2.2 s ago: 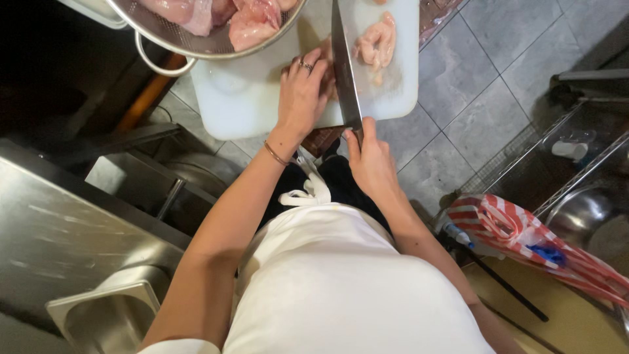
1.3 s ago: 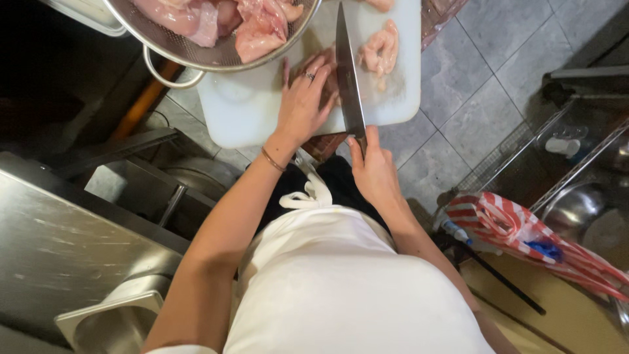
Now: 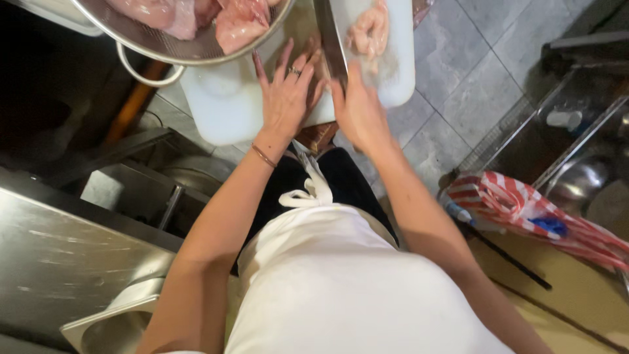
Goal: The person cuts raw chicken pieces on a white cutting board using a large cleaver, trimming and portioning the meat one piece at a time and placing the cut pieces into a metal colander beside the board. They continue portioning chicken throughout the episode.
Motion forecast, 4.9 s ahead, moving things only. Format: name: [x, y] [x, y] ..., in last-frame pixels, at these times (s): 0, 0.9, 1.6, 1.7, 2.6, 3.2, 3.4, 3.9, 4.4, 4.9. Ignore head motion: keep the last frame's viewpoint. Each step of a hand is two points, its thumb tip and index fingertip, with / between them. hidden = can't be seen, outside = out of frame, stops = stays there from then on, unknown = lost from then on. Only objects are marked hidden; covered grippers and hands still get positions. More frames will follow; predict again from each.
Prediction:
large cleaver with wooden handle: [332, 41] [336, 85] [332, 67] [332, 68] [332, 66] [321, 52] [321, 46] [322, 42] [391, 48] [407, 67]
narrow strip of raw chicken: [314, 61] [311, 45] [299, 49] [299, 48] [295, 43] [292, 39] [292, 35] [308, 48] [325, 63] [308, 60]
small pale chicken trimming: hidden hidden hidden hidden hidden hidden hidden [285, 64] outside hidden
left hand: [321, 81]/[315, 56] [315, 54]/[310, 43] [296, 39]/[290, 39] [296, 39]/[289, 40] [302, 43]/[287, 41] [294, 43]/[287, 36] [294, 45]/[285, 32] [292, 52]/[287, 59] outside [299, 60]/[302, 42]
right hand: [333, 84]/[350, 62] [339, 136]/[352, 129] [340, 120]/[353, 110] [340, 121]/[353, 113] [341, 120]/[354, 111] [328, 108]/[342, 99] [327, 105]/[341, 95] [329, 101]/[342, 91] [386, 102]/[389, 98] [403, 116]/[404, 119]

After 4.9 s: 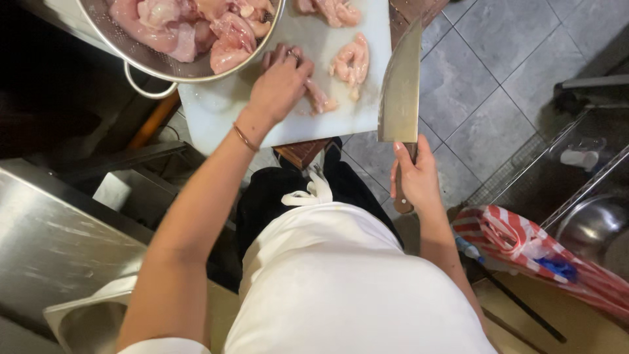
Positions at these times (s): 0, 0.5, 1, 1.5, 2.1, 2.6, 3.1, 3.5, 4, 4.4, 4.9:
large cleaver with wooden handle: [401, 98] [417, 66] [416, 71] [368, 90] [373, 72] [396, 74] [351, 105] [370, 97] [344, 107] [339, 107] [339, 112]
narrow strip of raw chicken: [311, 88] [318, 75] [296, 89] [305, 86] [307, 84] [304, 87] [306, 97] [315, 93] [318, 91] [307, 92] [307, 95]
left hand: [304, 88]/[307, 73] [328, 84]/[317, 77] [270, 97]/[258, 83] [287, 96]/[283, 83] [326, 89]/[322, 71] [341, 105]/[341, 100] [287, 93]/[283, 86] [285, 77]/[281, 74] [312, 98]/[310, 86] [298, 101]/[284, 88] [312, 105]/[310, 100]
right hand: [396, 143]/[398, 146] [405, 102]/[399, 99] [408, 107]/[404, 104] [375, 143]/[380, 139] [382, 128]/[390, 125] [399, 130]/[407, 130] [371, 154]/[379, 149] [384, 145]/[394, 137] [368, 154]/[376, 143] [368, 152]/[374, 138] [368, 158]/[377, 146]

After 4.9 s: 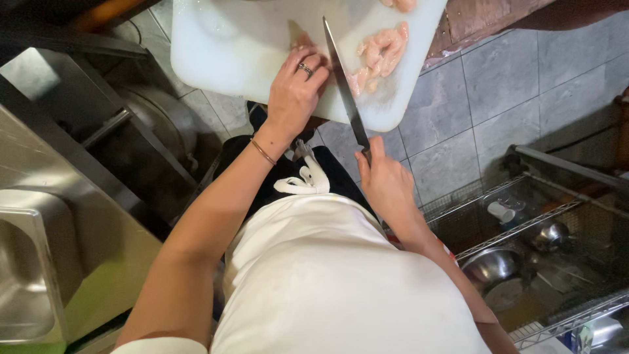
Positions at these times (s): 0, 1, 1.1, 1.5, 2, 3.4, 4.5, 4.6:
large cleaver with wooden handle: [348, 96] [352, 88] [354, 84] [434, 68] [437, 85] outside [492, 109] [491, 115]
narrow strip of raw chicken: [322, 63] [307, 50] [298, 44] [351, 49] hidden hidden hidden hidden
bunch of cut chicken strips: [383, 51] [383, 51] [383, 51] [382, 40] outside outside outside outside
left hand: [323, 77]/[324, 70] [299, 57]/[300, 40] [286, 46]/[286, 36] [348, 64]/[343, 36] [372, 38]/outside outside outside outside
right hand: [357, 155]/[370, 147] [358, 143]/[373, 127] [358, 138]/[371, 133] [411, 132]/[418, 136] [412, 137]/[417, 144] [427, 55]/[435, 49] [438, 151]/[439, 152] [438, 156]/[438, 158]

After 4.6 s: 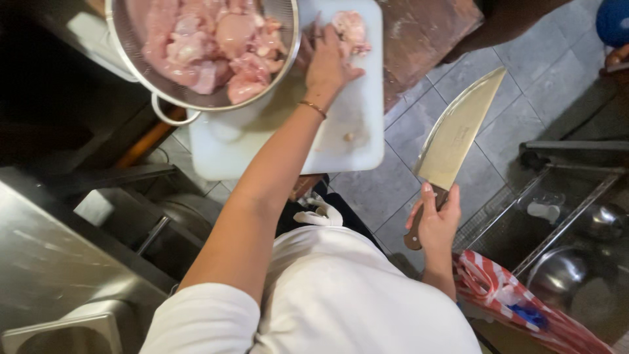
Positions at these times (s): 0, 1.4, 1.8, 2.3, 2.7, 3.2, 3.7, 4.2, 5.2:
large cleaver with wooden handle: [455, 138] [407, 67] [409, 51] [453, 125] [467, 153] [444, 118] [430, 101] [404, 67] [444, 140]
bunch of cut chicken strips: [322, 44] [89, 252] outside outside stops
left hand: [362, 73]/[331, 23] [78, 225]/[92, 208] outside [332, 62]/[310, 48] unknown
right hand: [426, 184]/[428, 185] [407, 116]/[410, 106] [404, 114]/[408, 108] [429, 175]/[433, 174] [442, 195]/[443, 195] [429, 168]/[431, 167] [422, 151]/[423, 148] [404, 112]/[408, 103] [425, 178]/[427, 178]

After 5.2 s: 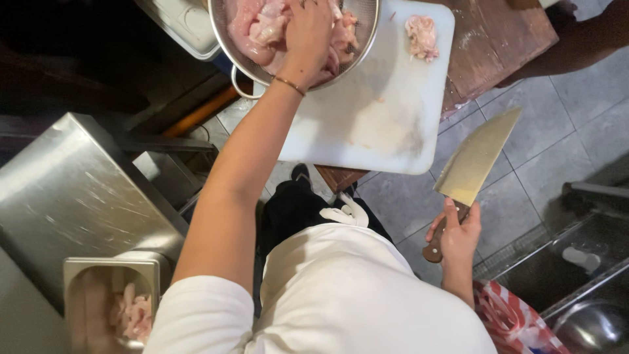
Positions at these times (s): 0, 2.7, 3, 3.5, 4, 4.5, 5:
large cleaver with wooden handle: [473, 165] [471, 132] [459, 137] [449, 132] [430, 121] [421, 114] [448, 90]
large raw chicken piece with tendon: hidden hidden [391, 102] [389, 97] [388, 103] [392, 91] [414, 81]
right hand: [449, 197]/[451, 197] [447, 174]/[450, 178] [438, 181]/[442, 183] [432, 176]/[436, 177] [419, 158]/[415, 158] [412, 155]/[408, 153] [432, 132]/[433, 134]

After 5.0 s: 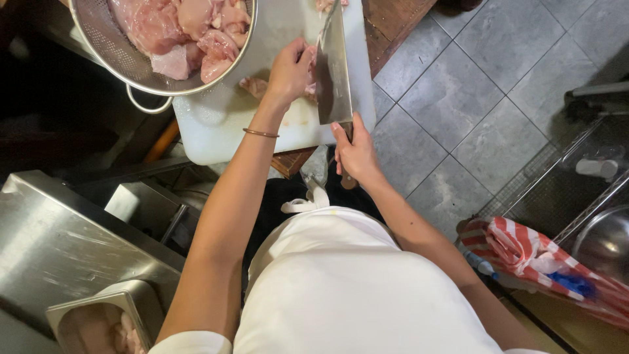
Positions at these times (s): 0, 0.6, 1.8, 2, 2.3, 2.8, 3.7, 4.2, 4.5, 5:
large cleaver with wooden handle: [334, 79] [356, 64] [321, 75] [325, 70] [364, 93] [341, 114] [338, 108] [343, 101] [359, 99] [365, 87]
large raw chicken piece with tendon: [311, 74] [317, 62] [308, 63] [308, 64] [318, 68] [324, 67] [306, 71] [335, 66] [335, 63] [365, 59]
left hand: [312, 49]/[311, 63] [312, 82]/[300, 64] [283, 109]/[283, 95] [281, 113]/[279, 98] [312, 109]/[306, 96] [311, 121]/[308, 114] [287, 94]/[275, 94] [312, 137]/[305, 133] [310, 97]/[301, 83] [332, 74]/[327, 72]
right hand: [332, 125]/[337, 124] [352, 114]/[353, 112] [333, 122]/[341, 121] [338, 121]/[345, 118] [374, 148]/[380, 150] [369, 160]/[382, 154] [360, 153]/[371, 148] [359, 149]/[368, 133] [370, 150]/[381, 146] [366, 137]/[377, 135]

